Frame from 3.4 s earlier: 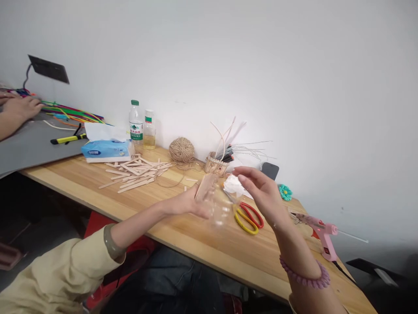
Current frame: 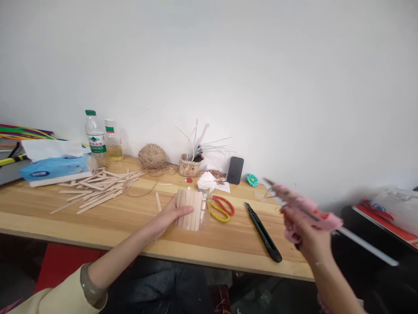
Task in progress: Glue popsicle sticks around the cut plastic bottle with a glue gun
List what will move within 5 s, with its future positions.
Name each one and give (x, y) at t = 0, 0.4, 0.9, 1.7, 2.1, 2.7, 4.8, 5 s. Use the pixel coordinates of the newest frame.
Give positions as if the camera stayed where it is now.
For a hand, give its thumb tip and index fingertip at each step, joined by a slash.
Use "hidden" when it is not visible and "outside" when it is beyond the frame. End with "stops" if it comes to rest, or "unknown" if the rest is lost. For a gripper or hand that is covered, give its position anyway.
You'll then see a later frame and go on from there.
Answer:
cut clear plastic bottle with popsicle sticks glued on: (191, 210) (206, 200) (203, 202) (201, 201) (201, 200) (199, 196) (185, 194) (185, 194)
pink hot glue gun: (304, 209) (256, 201) (243, 204) (241, 205) (240, 207) (238, 211) (275, 203) (272, 204)
left hand: (194, 207)/(191, 195) (208, 196)/(204, 190) (206, 198)/(199, 190) (206, 200)/(199, 189) (203, 199)/(200, 190) (200, 194)/(198, 184) (166, 185)/(165, 167) (153, 187)/(156, 183)
right hand: (283, 208)/(280, 203) (243, 203)/(239, 197) (231, 206)/(226, 198) (232, 207)/(229, 207) (230, 210)/(226, 206) (227, 212)/(223, 209) (266, 202)/(271, 209) (279, 214)/(291, 215)

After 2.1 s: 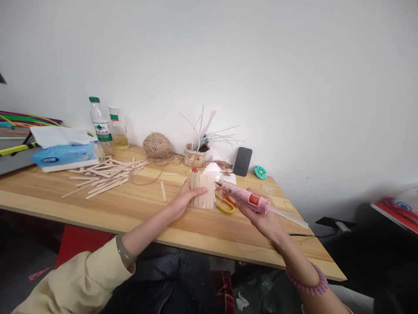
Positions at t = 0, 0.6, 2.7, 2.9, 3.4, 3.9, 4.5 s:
cut clear plastic bottle with popsicle sticks glued on: (205, 190) (203, 186) (189, 184) stops
pink hot glue gun: (246, 199) (244, 202) (284, 196) stops
wooden popsicle stick: hidden hidden hidden hidden hidden (114, 172) (195, 182)
left hand: (207, 189)/(205, 180) (205, 184)/(202, 174) (169, 174)/(169, 157) (157, 176)/(160, 172) (108, 185)/(110, 185) (117, 177)/(114, 177) (189, 183)/(192, 181)
right hand: (235, 201)/(232, 197) (233, 203)/(228, 199) (274, 195)/(279, 201) (288, 207)/(301, 208) unknown

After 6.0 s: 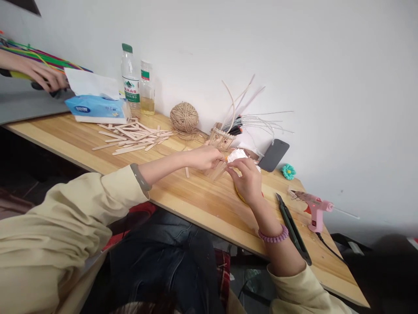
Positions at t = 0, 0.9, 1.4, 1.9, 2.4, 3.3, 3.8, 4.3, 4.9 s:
cut clear plastic bottle with popsicle sticks glued on: (216, 169) (218, 169) (220, 168) (220, 170) (223, 156) (225, 160) (224, 160) (224, 159) (227, 156)
wooden popsicle stick: (224, 162) (225, 164) (224, 160) (222, 155) (221, 151) (224, 153) (222, 155) (222, 156) (228, 153)
left hand: (213, 163)/(222, 167) (224, 168)/(223, 168) (227, 171)/(220, 167) (223, 169)/(216, 168) (223, 159)/(219, 157) (233, 155)/(231, 155) (234, 159)/(230, 157) (233, 159)/(229, 157) (224, 159)/(228, 150)
right hand: (228, 167)/(227, 167) (226, 166)/(226, 167) (224, 167)/(226, 169) (223, 168)/(226, 171) (238, 161)/(249, 148) (238, 160)/(238, 146) (234, 160)/(239, 148) (235, 161)/(241, 149) (250, 158)/(248, 149)

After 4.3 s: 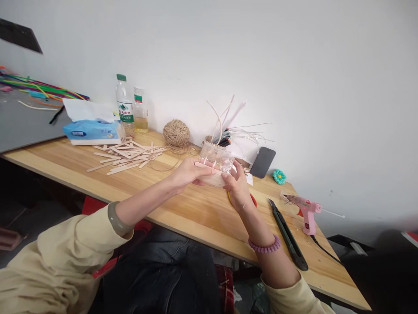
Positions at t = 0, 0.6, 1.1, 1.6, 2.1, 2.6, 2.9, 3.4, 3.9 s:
cut clear plastic bottle with popsicle sticks glued on: (213, 170) (216, 167) (218, 173) (217, 177) (211, 174) (213, 187) (211, 184) (214, 184) (210, 175)
wooden popsicle stick: (210, 167) (216, 164) (217, 168) (218, 172) hidden hidden hidden hidden hidden
left hand: (219, 171)/(217, 168) (211, 171)/(215, 162) (213, 183)/(220, 174) (222, 172)/(221, 174) (211, 179)/(212, 177) (206, 189)/(217, 181) (211, 191)/(214, 177) (213, 191)/(214, 177) (201, 192)/(198, 153)
right hand: (222, 172)/(228, 160) (235, 168)/(234, 159) (226, 172)/(228, 176) (226, 176)/(227, 182) (240, 177)/(237, 181) (229, 195)/(231, 187) (212, 190)/(213, 187) (209, 189)/(217, 193) (214, 182)/(215, 181)

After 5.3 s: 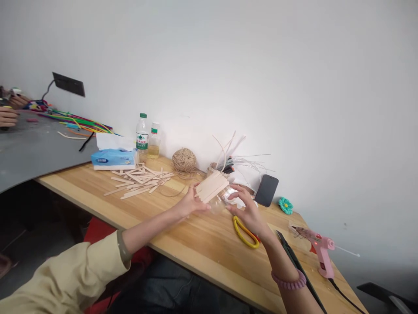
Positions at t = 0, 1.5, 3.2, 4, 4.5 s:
cut clear plastic bottle with popsicle sticks glued on: (214, 190) (211, 200) (240, 245) (242, 244) (243, 238)
pink hot glue gun: (318, 242) (318, 242) hidden (304, 283) (305, 287)
left hand: (213, 208)/(203, 182) (201, 191)/(201, 198) (233, 244)/(236, 237) (237, 246)/(238, 238) (238, 239)/(236, 229)
right hand: (226, 205)/(228, 200) (335, 272)/(339, 264) unknown

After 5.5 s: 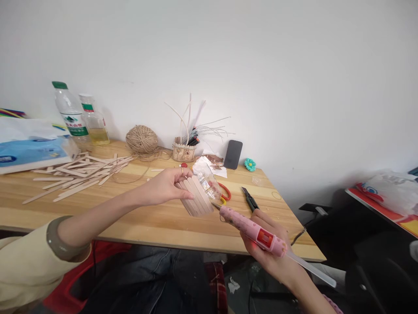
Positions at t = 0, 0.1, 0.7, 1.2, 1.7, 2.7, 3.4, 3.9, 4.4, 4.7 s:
cut clear plastic bottle with popsicle sticks glued on: (201, 194) (201, 194) (202, 196) (203, 198) (191, 190) (188, 181) stops
pink hot glue gun: (253, 230) (253, 231) (250, 231) (250, 237) (288, 201) (269, 188) stops
left hand: (196, 198)/(195, 186) (195, 197)/(195, 185) (195, 200)/(196, 191) (196, 201)/(196, 191) (184, 190)/(188, 188) (160, 172)/(179, 162) (92, 173)/(94, 172) (93, 169)/(94, 173) (93, 168)/(91, 173) (101, 167)/(101, 167)
right hand: (243, 227)/(224, 213) (244, 228)/(224, 213) (244, 229)/(223, 214) (245, 233)/(230, 225) (277, 204)/(270, 209) (263, 188)/(266, 194) unknown

